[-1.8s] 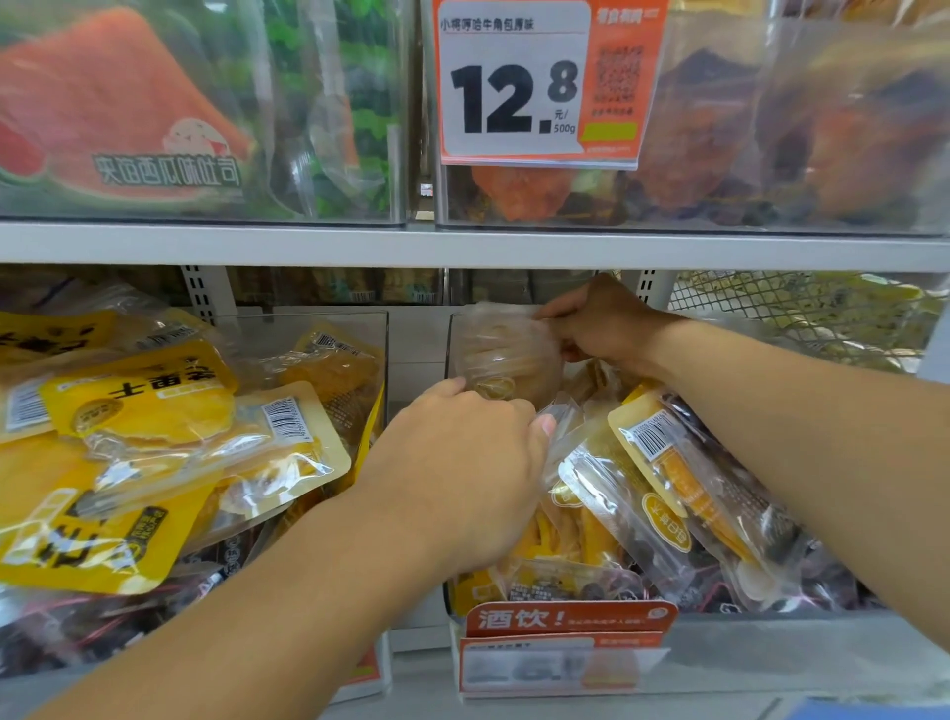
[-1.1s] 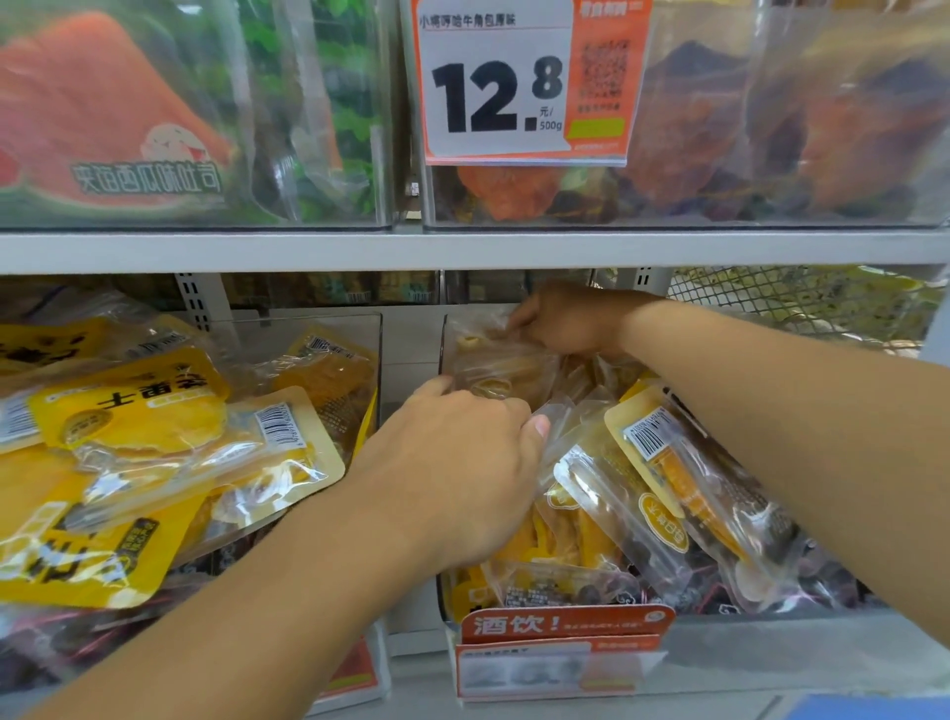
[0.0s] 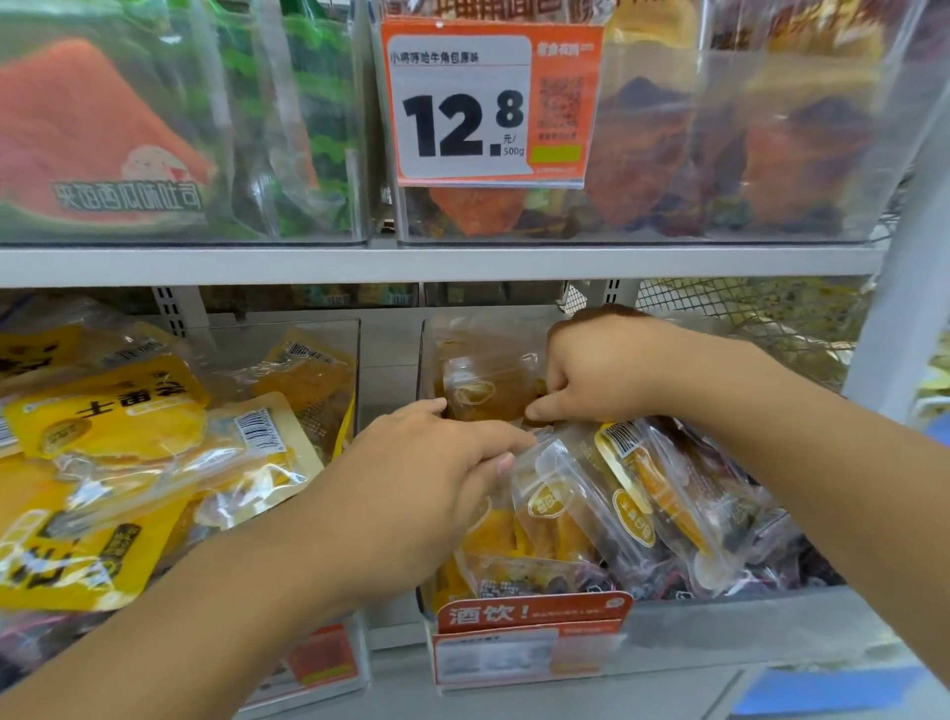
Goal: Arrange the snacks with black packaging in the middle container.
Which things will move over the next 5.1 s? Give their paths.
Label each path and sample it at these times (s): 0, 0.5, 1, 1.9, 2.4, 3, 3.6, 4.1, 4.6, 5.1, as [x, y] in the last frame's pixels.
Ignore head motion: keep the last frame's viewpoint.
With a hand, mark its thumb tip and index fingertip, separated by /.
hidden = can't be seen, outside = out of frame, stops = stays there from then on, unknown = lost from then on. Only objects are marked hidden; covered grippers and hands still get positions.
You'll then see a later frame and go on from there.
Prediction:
clear and yellow dried mango packet: [487, 531] [487, 531] [487, 531] [487, 531] [487, 531] [487, 531] [485, 526] [487, 512] [488, 497] [481, 509]
pale yellow mango packet with barcode: [668, 490] [668, 490] [668, 490] [668, 490] [668, 490] [668, 490] [668, 490] [668, 490] [688, 512] [692, 511]
left hand: [514, 428]/[556, 415] [518, 465]/[563, 438] [509, 447]/[518, 428] [511, 440]/[503, 451] [505, 428]/[485, 448] [512, 448]/[524, 447] [487, 441]/[492, 443] [541, 424]/[492, 401] [461, 407]/[477, 413] [494, 466]/[465, 447]
right hand: [526, 408]/[587, 404] [510, 425]/[503, 445] [556, 394]/[540, 392] [518, 422]/[542, 379] [504, 427]/[528, 411] [529, 418]/[560, 369] [522, 497]/[591, 437] [518, 492]/[586, 448] [552, 505]/[623, 442] [543, 439]/[548, 372]

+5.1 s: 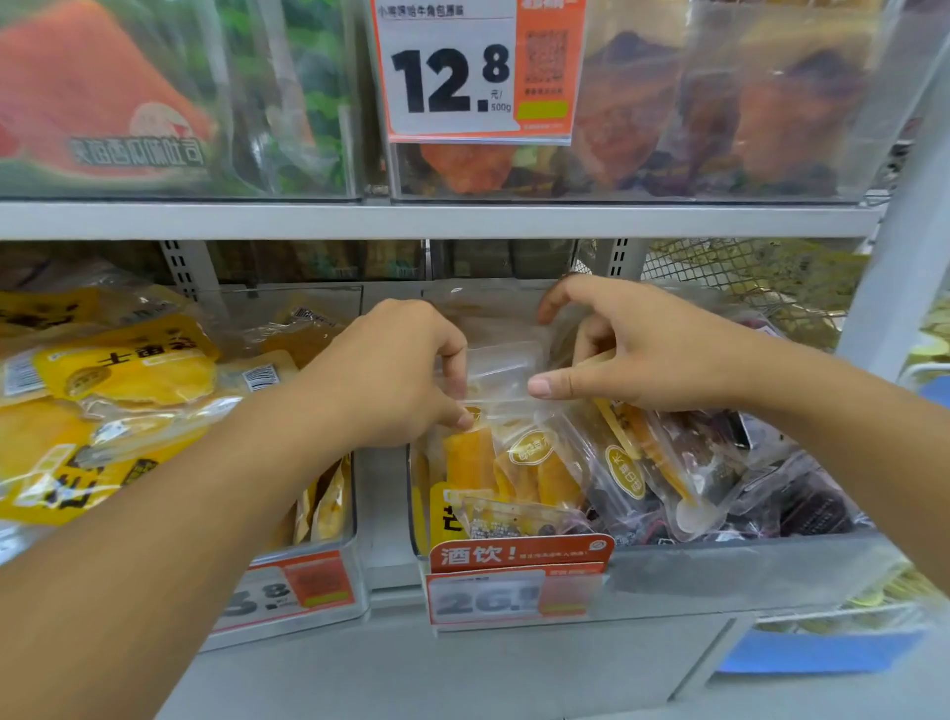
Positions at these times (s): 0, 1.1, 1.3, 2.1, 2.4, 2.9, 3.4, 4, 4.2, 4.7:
clear and yellow dried mango packet: [466, 453] [495, 446] [490, 432] [464, 435] [449, 431] [461, 467] [493, 472] stops
pale yellow mango packet with barcode: [668, 460] [704, 488] [694, 490] [672, 492] [672, 492] [658, 465] [645, 439] [686, 435] [691, 459] [700, 449]
left hand: [485, 419]/[456, 400] [473, 473]/[510, 307] [475, 454]/[508, 312] [495, 502]/[456, 411] [500, 486]/[476, 355] [484, 422]/[471, 319] [561, 420]/[541, 308] [551, 437]/[523, 279] [557, 460]/[514, 307] [531, 482]/[515, 310]
right hand: [528, 391]/[538, 331] [549, 454]/[558, 414] [542, 448]/[545, 393] [524, 469]/[558, 416] [455, 437]/[510, 415] [487, 448]/[527, 438] [590, 481]/[546, 357] [573, 409]/[566, 311] [554, 437]/[577, 369] [568, 427]/[570, 374]

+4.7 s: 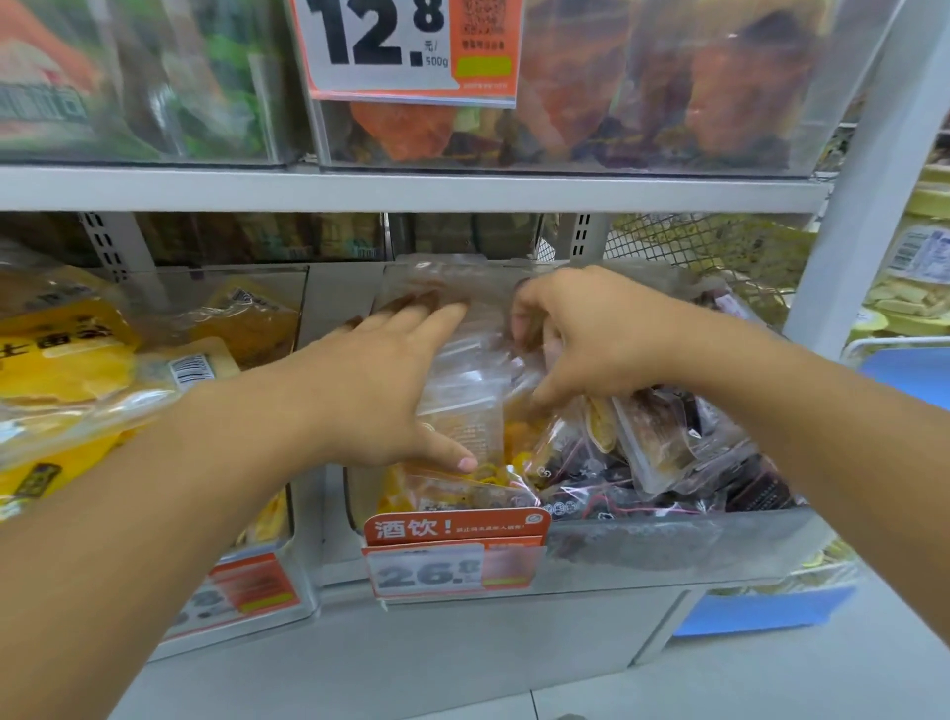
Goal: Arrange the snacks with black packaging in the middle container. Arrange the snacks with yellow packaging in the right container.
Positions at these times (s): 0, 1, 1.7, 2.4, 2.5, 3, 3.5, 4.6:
black dried fruit packet: [475, 493] [497, 391] [685, 294] [715, 295] [707, 299] [704, 314] [610, 309] [677, 314]
black dried fruit packet: hidden hidden [547, 477] [501, 267] [552, 272] [614, 327] hidden hidden
bunch of yellow dried mango packets: hidden hidden hidden hidden hidden hidden [524, 430] [555, 420]
left hand: [484, 470]/[467, 290] [484, 337]/[483, 311] [521, 480]/[522, 470] [449, 241]/[442, 245] [530, 251]/[531, 253] [612, 369]/[640, 336] [457, 502]/[433, 296] [468, 455]/[412, 427]
right hand: [523, 411]/[524, 357] [563, 358]/[574, 366] [787, 286]/[776, 285] [766, 293]/[778, 301] [743, 310]/[755, 314] [670, 356]/[614, 300] [562, 336]/[568, 297] [520, 387]/[542, 376]

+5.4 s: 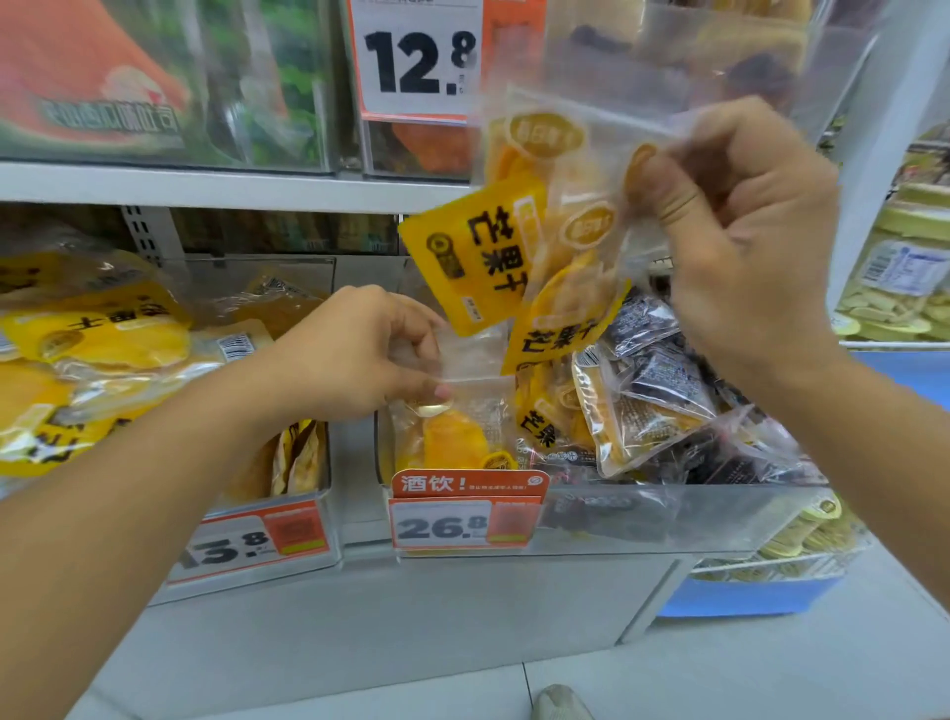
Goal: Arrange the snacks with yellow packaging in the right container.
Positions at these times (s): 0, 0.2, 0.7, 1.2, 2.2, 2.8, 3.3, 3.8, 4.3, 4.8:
bunch of yellow dried mango packets: [542, 238] [546, 322] [528, 336] [507, 390] [494, 373] [504, 410] [538, 390] [473, 422] [473, 428] [484, 432]
left hand: [455, 395]/[436, 386] [462, 384]/[467, 364] [483, 380]/[469, 285] [463, 407]/[469, 333] [418, 429]/[459, 388] [439, 418]/[491, 356] [431, 396]/[419, 400] [455, 408]/[488, 352] [451, 462]/[441, 412] [484, 365]/[474, 304]
right hand: [634, 155]/[650, 161] [611, 210]/[631, 222] [555, 242]/[571, 249] [551, 385]/[545, 331] [580, 268]/[585, 273] [551, 422]/[560, 408] [558, 364]/[587, 364] [500, 446]/[552, 422] [546, 383]/[543, 364] [507, 443]/[500, 460]

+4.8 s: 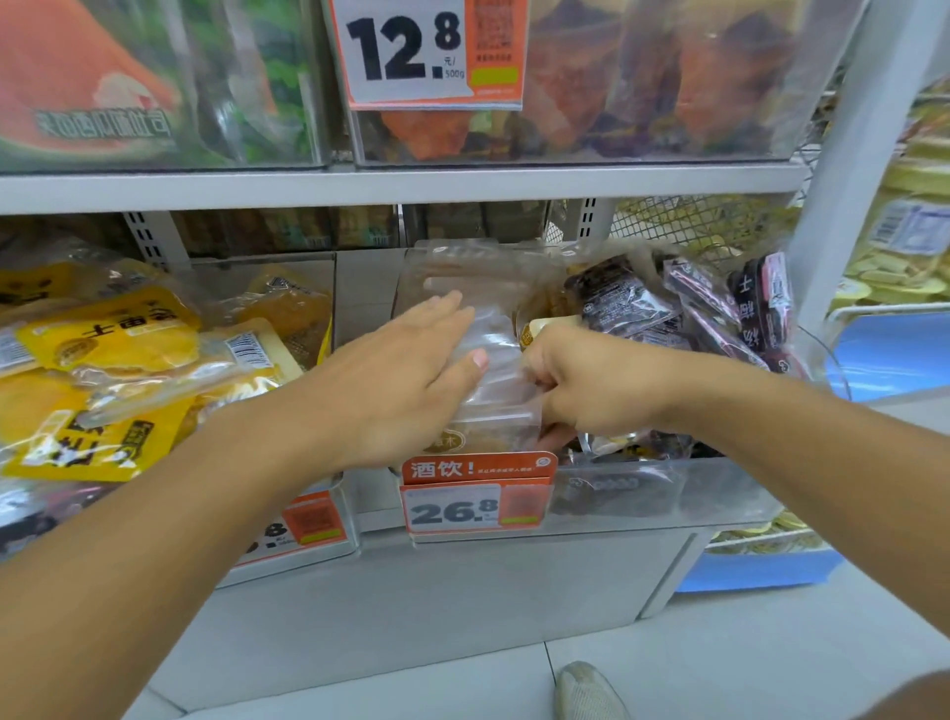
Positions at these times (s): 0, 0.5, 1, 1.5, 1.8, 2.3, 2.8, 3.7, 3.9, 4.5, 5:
bunch of yellow dried mango packets: [490, 416] [457, 427] stops
yellow dried mango packet: [111, 334] [111, 334] [111, 334] [111, 334] [111, 334] [111, 334] [111, 334] [111, 334] [111, 334] [12, 311] outside
pale yellow mango packet with barcode: [208, 374] [208, 374] [208, 374] [208, 374] [208, 374] [208, 374] [208, 374] [208, 374] [216, 395] [101, 396] [161, 389]
yellow dried mango packet: [74, 430] [74, 430] [74, 430] hidden hidden hidden hidden [28, 449] outside outside outside
left hand: [486, 350]/[474, 290] [523, 381]/[490, 296] [498, 355]/[476, 287] [538, 313]/[530, 282] [515, 297]/[479, 308] [550, 274]/[518, 304] [518, 286]/[521, 295] [153, 496]/[147, 332] [115, 496]/[129, 348] [25, 377]/[43, 289] [34, 432]/[2, 309]
right hand: [514, 426]/[508, 443] [543, 363]/[524, 359] [520, 392]/[490, 407] [521, 313]/[539, 312] [551, 291]/[567, 283] [546, 312]/[570, 312] [546, 298]/[539, 301] [245, 426]/[212, 304] [254, 467]/[207, 359] [161, 445]/[158, 398] [162, 367]/[175, 371]

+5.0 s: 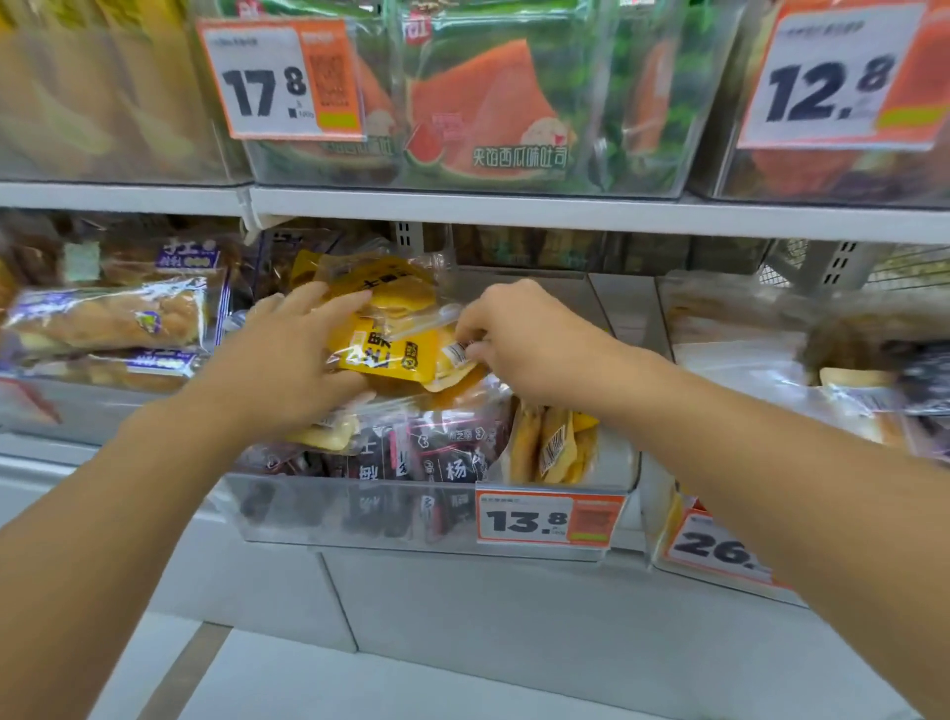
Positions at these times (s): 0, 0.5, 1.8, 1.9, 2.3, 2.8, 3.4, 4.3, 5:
yellow dried mango packet: [389, 286] [389, 286] [389, 286] [389, 286] [389, 286] [389, 286] [433, 328] [446, 340] [446, 340]
pale yellow mango packet with barcode: [460, 371] [454, 365] [467, 391] [473, 395] [470, 389] [442, 387] stops
yellow dried mango packet: [378, 349] [268, 340] [288, 339] [294, 345] [291, 353] [341, 377] [339, 334] [323, 328] [336, 322]
orange-yellow mango packet with barcode: hidden [536, 325] [495, 305] [495, 305] [512, 316] [474, 304] [386, 278] [367, 276] [382, 282]
left hand: [377, 387]/[367, 290] [479, 403]/[458, 333] [499, 378]/[498, 318] [507, 402]/[508, 335] [484, 366]/[480, 320] [387, 440]/[392, 315] [381, 376]/[345, 284] [354, 357]/[300, 290] [390, 303]/[350, 281]
right hand: [469, 354]/[473, 358] [563, 345]/[531, 312] [583, 400]/[530, 365] [588, 429]/[523, 357] [532, 383]/[489, 305] [472, 322]/[487, 271] [400, 304]/[397, 271] [367, 319]/[415, 283] [507, 324]/[463, 318]

